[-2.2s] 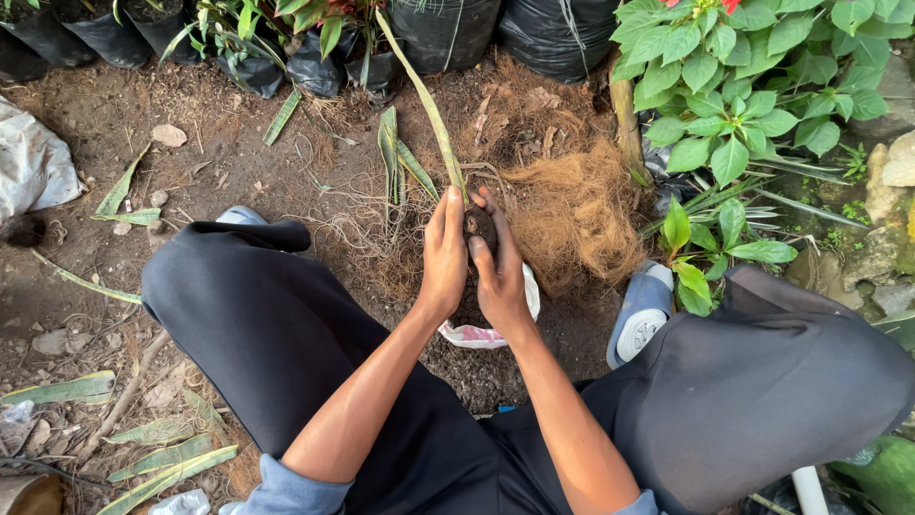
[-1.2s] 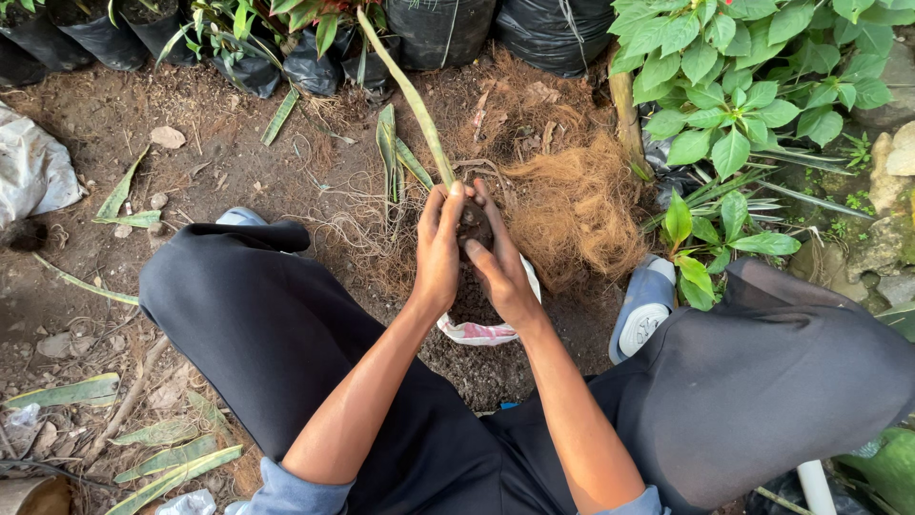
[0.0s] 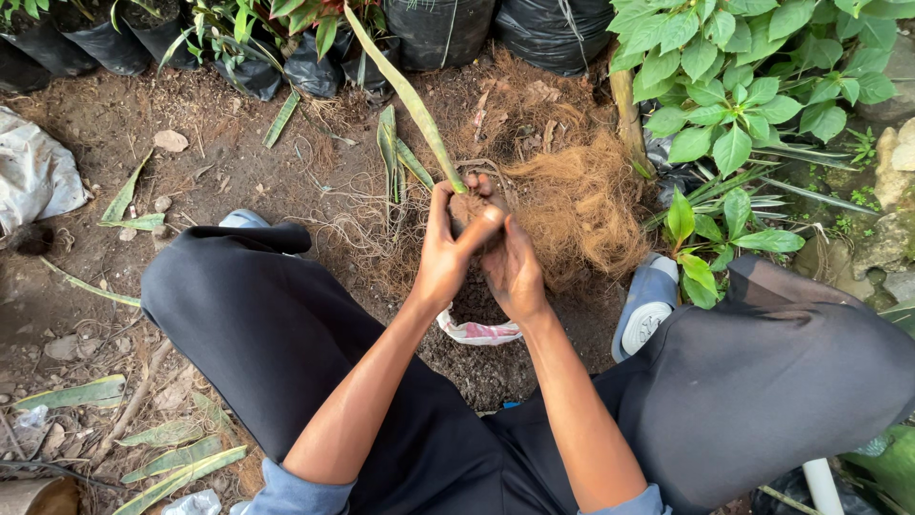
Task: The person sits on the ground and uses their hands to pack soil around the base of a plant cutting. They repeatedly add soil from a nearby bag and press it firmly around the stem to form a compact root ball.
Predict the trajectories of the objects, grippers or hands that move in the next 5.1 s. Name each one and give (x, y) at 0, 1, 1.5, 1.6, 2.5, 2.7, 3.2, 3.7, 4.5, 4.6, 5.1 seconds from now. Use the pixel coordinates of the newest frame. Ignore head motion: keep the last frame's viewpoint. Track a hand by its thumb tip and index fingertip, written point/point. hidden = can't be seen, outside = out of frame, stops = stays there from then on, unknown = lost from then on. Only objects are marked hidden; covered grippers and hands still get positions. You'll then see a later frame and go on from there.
snake plant cutting with soil ball: (469, 212) (472, 212) (468, 213) (466, 213) (485, 227) (485, 229) (488, 232) (488, 240) (479, 236) stops
left hand: (494, 213)/(476, 187) (492, 206)/(483, 182) (485, 201)/(483, 189) (483, 202)/(482, 188) (475, 211)/(494, 192) (472, 218)/(491, 191) (475, 216)/(498, 203) (480, 223)/(491, 199) (472, 234)/(471, 180) (471, 234)/(466, 177) (472, 236)/(463, 176)
right hand: (513, 215)/(483, 182) (514, 217)/(494, 177) (509, 220)/(489, 183) (508, 220)/(485, 185) (507, 221)/(496, 183) (504, 221)/(494, 181) (510, 220)/(492, 184) (499, 228)/(487, 190) (503, 236)/(499, 221) (500, 239)/(491, 225) (509, 237)/(495, 216)

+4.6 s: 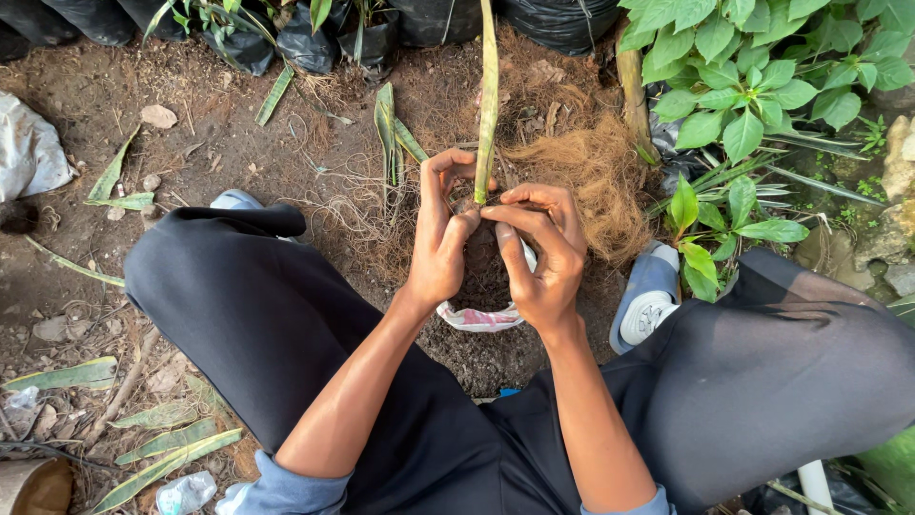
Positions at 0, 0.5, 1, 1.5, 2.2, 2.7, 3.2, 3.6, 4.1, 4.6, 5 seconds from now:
left hand: (471, 219)/(467, 160) (472, 221)/(464, 158) (472, 217)/(465, 159) (477, 219)/(468, 160) (480, 224)/(471, 164) (471, 208)/(470, 167) (471, 198)/(493, 172) (436, 199)/(456, 150) (439, 200)/(468, 154) (507, 207)/(515, 185) (485, 211)/(513, 183)
right hand: (501, 225)/(492, 210) (511, 223)/(497, 201) (510, 227)/(494, 202) (509, 226)/(497, 204) (506, 216)/(504, 209) (504, 212)/(501, 200) (523, 202)/(496, 166) (480, 219)/(468, 192) (477, 227)/(476, 195) (544, 214)/(546, 170) (541, 210)/(530, 171)

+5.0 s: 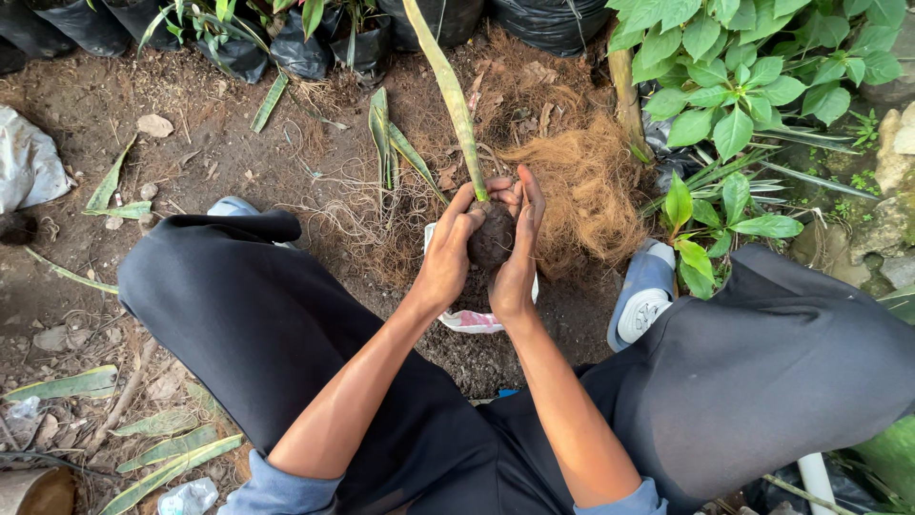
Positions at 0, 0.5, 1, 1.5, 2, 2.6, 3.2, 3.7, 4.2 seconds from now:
snake plant cutting with soil ball: (490, 227) (486, 232) (470, 231) (463, 232) (475, 245) (468, 238) (474, 232) (498, 233) (509, 233)
left hand: (478, 213)/(506, 184) (476, 217)/(506, 199) (446, 207)/(479, 167) (430, 195)/(452, 147) (458, 207)/(476, 160) (437, 197)/(469, 170) (451, 187)/(497, 178) (527, 241)/(523, 201) (530, 248)/(532, 196)
right hand: (534, 211)/(523, 172) (526, 217)/(515, 176) (510, 218)/(482, 181) (475, 238)/(454, 202) (491, 222)/(474, 217) (478, 234)/(460, 215) (510, 220)/(503, 184) (559, 208)/(534, 179) (569, 203)/(531, 177)

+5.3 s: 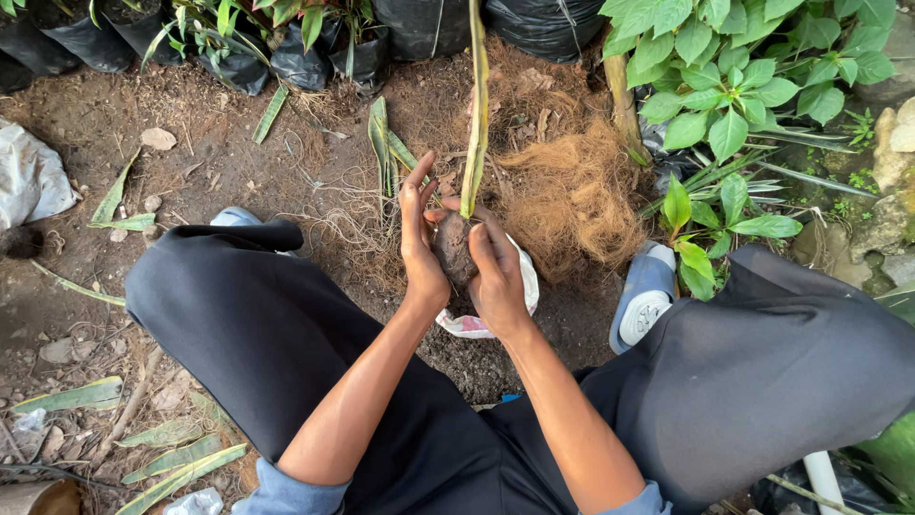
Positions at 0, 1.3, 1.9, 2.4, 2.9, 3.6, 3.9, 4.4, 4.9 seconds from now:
snake plant cutting with soil ball: (456, 239) (450, 233) (455, 235) (462, 236) (467, 237) (467, 239) (465, 241) (468, 244) (474, 250)
left hand: (406, 190)/(428, 158) (382, 184)/(426, 175) (390, 181)/(438, 175) (404, 184)/(448, 177) (411, 184)/(458, 184) (414, 184)/(459, 183) (417, 186)/(460, 185) (420, 187)/(463, 185) (433, 189)/(474, 192)
right hand: (478, 226)/(449, 205) (426, 273)/(445, 199) (429, 271)/(444, 204) (438, 261)/(450, 210) (445, 253)/(452, 211) (464, 241)/(453, 212) (475, 238)/(456, 210) (489, 229)/(457, 214) (490, 235)/(462, 222)

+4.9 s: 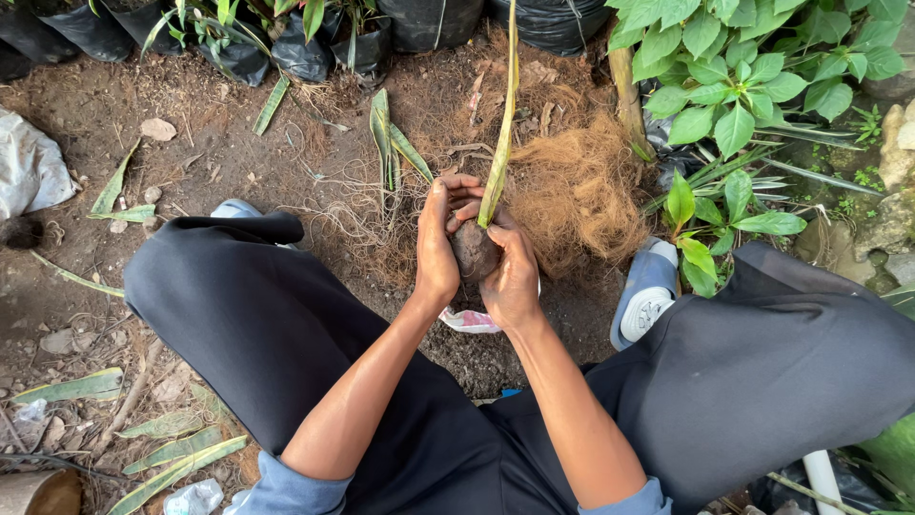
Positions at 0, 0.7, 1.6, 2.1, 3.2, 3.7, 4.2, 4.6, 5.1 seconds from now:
snake plant cutting with soil ball: (476, 245) (494, 234) (490, 216) (488, 242) (484, 235) (462, 217) (425, 214) (439, 219) (451, 222)
left hand: (434, 183)/(476, 186) (523, 225)/(528, 210) (423, 176)/(473, 157) (456, 200)/(490, 185) (472, 197)/(505, 211) (443, 177)/(459, 183) (406, 168)/(430, 163) (413, 164)/(444, 189) (425, 169)/(463, 203)
right hand: (492, 229)/(464, 216) (555, 212)/(551, 182) (476, 211)/(483, 178) (506, 211)/(489, 224) (480, 239)/(487, 230) (508, 204)/(500, 166) (455, 265)/(457, 241) (455, 297)/(453, 261) (451, 292)/(445, 261)

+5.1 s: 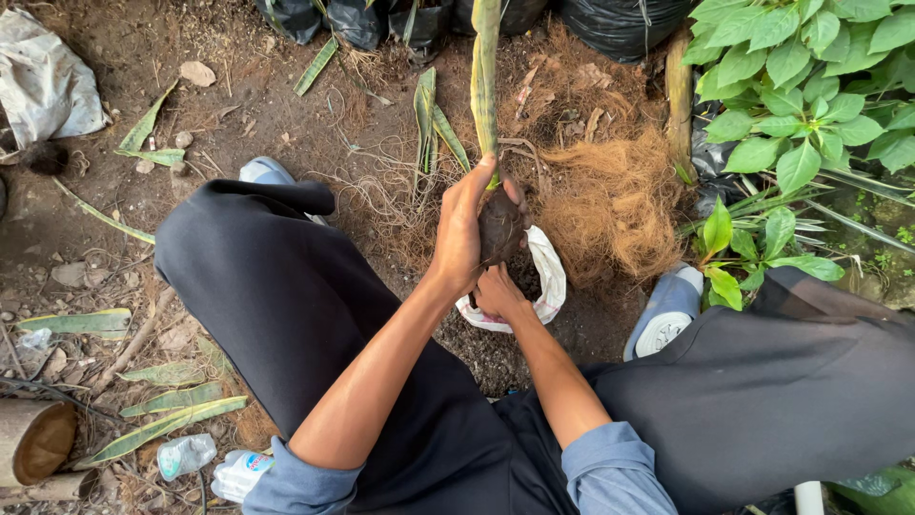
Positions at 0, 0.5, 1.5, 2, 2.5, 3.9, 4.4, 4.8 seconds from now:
snake plant cutting with soil ball: (497, 217) (499, 185) (517, 204) (523, 205) (524, 205) (520, 218) (525, 223) (535, 216)
left hand: (482, 159)/(511, 200) (486, 166)/(500, 139) (509, 166)/(525, 175) (519, 186)/(524, 173) (517, 190)/(521, 170) (497, 184)/(530, 189) (510, 188)/(534, 179) (578, 225)/(560, 194)
right hand: (468, 285)/(466, 253) (483, 259)/(487, 247) (528, 228)/(563, 178) (529, 216)/(534, 166) (528, 218)/(532, 172) (540, 209)/(530, 190) (547, 208)/(541, 186) (581, 202)/(562, 166)

